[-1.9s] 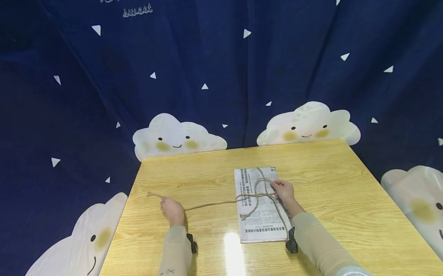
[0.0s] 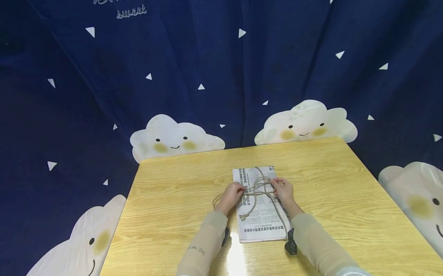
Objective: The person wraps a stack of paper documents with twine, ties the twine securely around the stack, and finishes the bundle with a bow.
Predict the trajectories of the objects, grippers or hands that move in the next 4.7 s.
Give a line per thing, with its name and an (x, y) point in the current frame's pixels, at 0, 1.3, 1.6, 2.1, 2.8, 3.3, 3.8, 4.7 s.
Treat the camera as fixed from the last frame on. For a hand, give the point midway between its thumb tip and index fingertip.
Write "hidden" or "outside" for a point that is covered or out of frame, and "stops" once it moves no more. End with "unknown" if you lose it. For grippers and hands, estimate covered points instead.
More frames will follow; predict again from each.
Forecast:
left hand: (247, 190) (254, 197) (256, 202) (247, 200) (218, 197) (206, 200) (214, 193) (242, 193)
right hand: (274, 180) (275, 180) (271, 182) (281, 182) (319, 183) (332, 193) (322, 187) (266, 194)

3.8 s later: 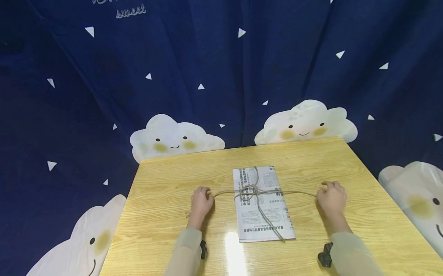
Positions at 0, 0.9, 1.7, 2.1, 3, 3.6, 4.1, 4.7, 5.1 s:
left hand: (214, 193) (242, 192) (233, 192) (228, 194) (238, 197) (245, 191) (245, 197) (241, 194) (237, 191)
right hand: (322, 187) (265, 194) (291, 183) (296, 185) (288, 194) (277, 197) (274, 190) (273, 194) (278, 193)

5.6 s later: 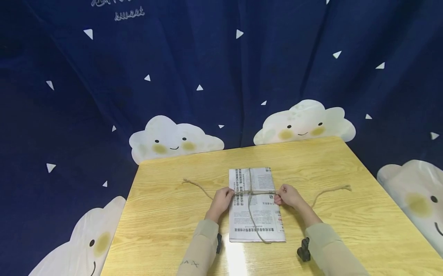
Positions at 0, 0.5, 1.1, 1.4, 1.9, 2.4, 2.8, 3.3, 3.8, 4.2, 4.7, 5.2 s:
left hand: (236, 191) (234, 191) (240, 196) (243, 199) (238, 195) (235, 195) (231, 196) (226, 185) (238, 179) (245, 179) (249, 187) (248, 188)
right hand: (280, 192) (282, 193) (275, 191) (271, 193) (275, 197) stops

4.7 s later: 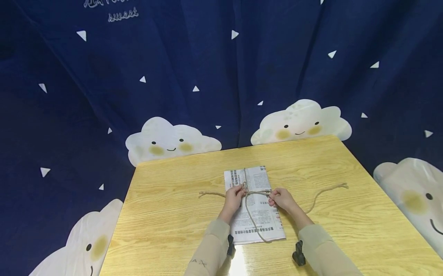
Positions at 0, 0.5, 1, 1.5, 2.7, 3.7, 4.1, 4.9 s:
right hand: (272, 196) (272, 197) (271, 198) (284, 200) (314, 176) (259, 186) (268, 186) (249, 180)

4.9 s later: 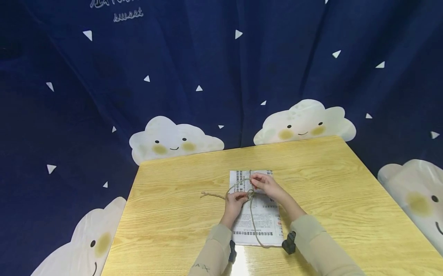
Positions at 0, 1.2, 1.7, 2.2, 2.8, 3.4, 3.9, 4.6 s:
left hand: (250, 196) (250, 196) (250, 196) (251, 196) (253, 195) (256, 195) (244, 193) (233, 181)
right hand: (252, 180) (266, 182) (264, 184) (256, 184) (265, 180) (260, 192) stops

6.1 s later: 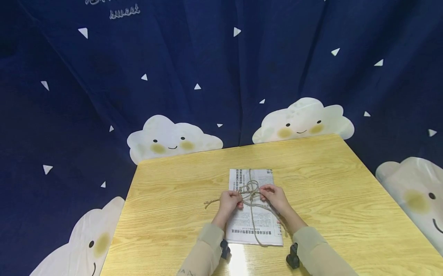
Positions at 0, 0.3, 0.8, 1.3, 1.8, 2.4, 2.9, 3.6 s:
left hand: (244, 197) (249, 200) (251, 204) (249, 193) (246, 197) (251, 204) (253, 205) (254, 206)

